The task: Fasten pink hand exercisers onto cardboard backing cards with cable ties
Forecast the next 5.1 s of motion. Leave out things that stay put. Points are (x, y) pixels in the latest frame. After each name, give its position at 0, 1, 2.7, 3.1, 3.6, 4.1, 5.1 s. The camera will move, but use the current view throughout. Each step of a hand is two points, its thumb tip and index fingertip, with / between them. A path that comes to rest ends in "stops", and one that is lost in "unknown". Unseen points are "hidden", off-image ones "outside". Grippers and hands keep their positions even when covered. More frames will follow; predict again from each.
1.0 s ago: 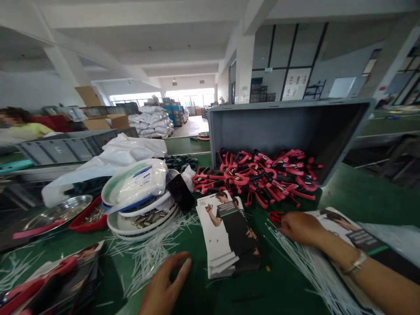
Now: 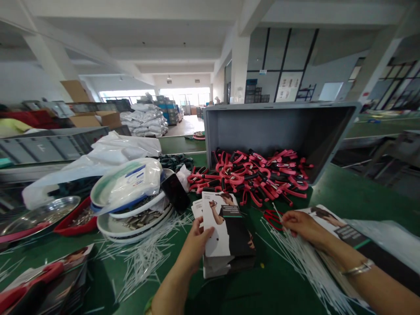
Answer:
printed cardboard backing card: (226, 225) (225, 232) (213, 229) (197, 229) (195, 228) (223, 227) (221, 230)
white cable tie: (278, 213) (249, 209) hidden (205, 222) (202, 222) (217, 216) (218, 228)
left hand: (218, 226)/(209, 217) (219, 233)/(213, 213) (206, 229)/(212, 223) (199, 227)/(200, 226) (198, 228)/(200, 226) (210, 226)/(212, 219) (212, 224)/(203, 213)
right hand: (281, 223)/(282, 225) (243, 211)/(245, 214) (217, 216)/(213, 222) (215, 228)/(207, 232) (214, 222)/(203, 224) unknown

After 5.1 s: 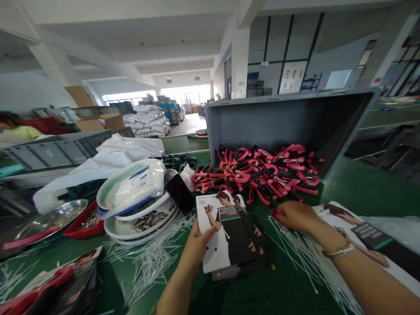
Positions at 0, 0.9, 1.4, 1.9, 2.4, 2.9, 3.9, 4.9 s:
printed cardboard backing card: (228, 232) (227, 236) (216, 235) (210, 238) (209, 239) (226, 240) (218, 237) (187, 245)
white cable tie: (224, 229) (227, 228) (230, 222) (232, 222) (235, 220) hidden hidden (226, 204)
white cable tie: hidden (286, 229) (264, 223) (244, 229) (243, 232) (231, 246) (241, 232) (233, 224)
left hand: (218, 226)/(209, 214) (215, 239)/(209, 223) (220, 237)/(210, 220) (221, 235)/(213, 223) (222, 230)/(216, 221) (238, 251)/(235, 242) (235, 222)/(238, 228) (225, 227)/(222, 221)
right hand: (274, 214)/(276, 219) (283, 202)/(285, 207) (272, 206)/(276, 205) (259, 214)/(266, 215) (255, 218)/(263, 221) (252, 231)/(254, 226) (253, 234)/(248, 224) (245, 249)/(236, 238)

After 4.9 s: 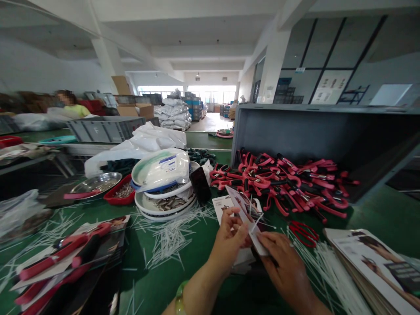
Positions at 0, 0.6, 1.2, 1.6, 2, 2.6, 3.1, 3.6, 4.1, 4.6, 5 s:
printed cardboard backing card: (248, 220) (250, 219) (255, 233) stops
pink and black hand exerciser: hidden hidden (275, 178) (250, 201) (250, 226) (247, 222) stops
white cable tie: (250, 204) (250, 213) (250, 220) hidden hidden hidden hidden hidden hidden hidden hidden
white cable tie: (255, 223) (237, 223) (224, 223) (224, 223) (224, 223) hidden hidden hidden hidden hidden hidden
left hand: (250, 223)/(244, 218) (231, 231)/(224, 217) (233, 230)/(228, 211) (234, 232)/(229, 210) (227, 234)/(225, 207) (250, 203)/(249, 204) (250, 209)/(252, 209) (248, 213)/(252, 213) (247, 213)/(253, 213) (247, 215)/(253, 214) (254, 215)/(254, 215)
right hand: (264, 250)/(256, 237) (244, 246)/(239, 234) (274, 172)/(272, 169) (253, 192)/(251, 190) (254, 215)/(247, 208) (253, 235)/(250, 233) (251, 215)/(249, 219) (250, 216)/(251, 222) (249, 215)/(250, 221) (248, 215)/(253, 222) (253, 220)/(251, 217)

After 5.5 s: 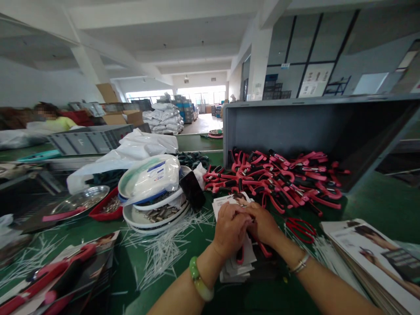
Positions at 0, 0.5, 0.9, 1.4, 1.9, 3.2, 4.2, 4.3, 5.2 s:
pink and black hand exerciser: (247, 230) (244, 224) (245, 226) (244, 227) (238, 224) stops
white cable tie: hidden hidden hidden hidden (233, 228) (233, 231) (237, 234) (243, 229) (237, 228)
left hand: (246, 219)/(250, 219) (242, 223)/(240, 215) (243, 220)/(240, 216) (226, 217)/(221, 210) (228, 233)/(230, 230) (227, 234)/(234, 231) (238, 238)/(241, 236) (238, 238)/(241, 237) (233, 237)/(228, 233)
right hand: (244, 217)/(238, 215) (251, 229)/(246, 234) (252, 229)/(248, 234) (259, 246)/(254, 247) (238, 227)/(237, 231) (235, 238)/(227, 225) (241, 232)/(240, 238) (248, 227)/(247, 234) (241, 240)/(241, 249)

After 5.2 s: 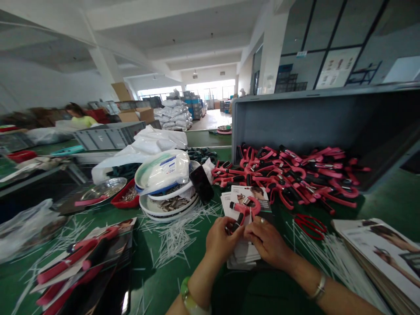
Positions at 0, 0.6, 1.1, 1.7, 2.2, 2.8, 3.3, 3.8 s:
red-handled scissors: (310, 226) (310, 226) (307, 225) (283, 225) (276, 221) (274, 229) (283, 234) (266, 220)
white cable tie: (244, 220) (242, 222) hidden hidden hidden hidden (253, 231) (246, 229)
left hand: (240, 228)/(235, 225) (240, 228)/(237, 223) (249, 222)/(248, 222) (247, 216)/(247, 223) (249, 217)/(249, 223) (248, 217)/(248, 222) (225, 216)/(221, 211) (239, 225)/(238, 226)
right hand: (247, 231)/(247, 239) (282, 216)/(279, 218) (311, 227)/(303, 222) (286, 223)/(272, 213) (278, 219)/(265, 211) (274, 226)/(263, 217) (275, 247)/(269, 232) (265, 239)/(261, 229)

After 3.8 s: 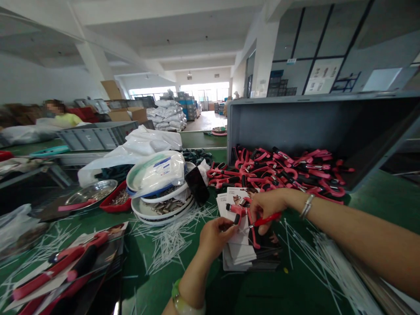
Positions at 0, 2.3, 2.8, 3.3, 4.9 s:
red-handled scissors: (264, 220) (305, 215) (305, 215) (305, 215) hidden
pink and black hand exerciser: (243, 218) (71, 252) stops
printed cardboard backing card: hidden (245, 224) (252, 223) (251, 226) (216, 206)
white cable tie: hidden hidden (300, 233) (317, 215) (254, 213)
left hand: (237, 226)/(235, 227) (236, 231)/(224, 224) (237, 222)/(227, 225) (239, 225)/(230, 226) (235, 225)/(225, 214)
right hand: (262, 239)/(258, 229) (302, 220)/(302, 221) (307, 214)/(302, 214) (321, 206)/(315, 204) (272, 210)/(276, 210)

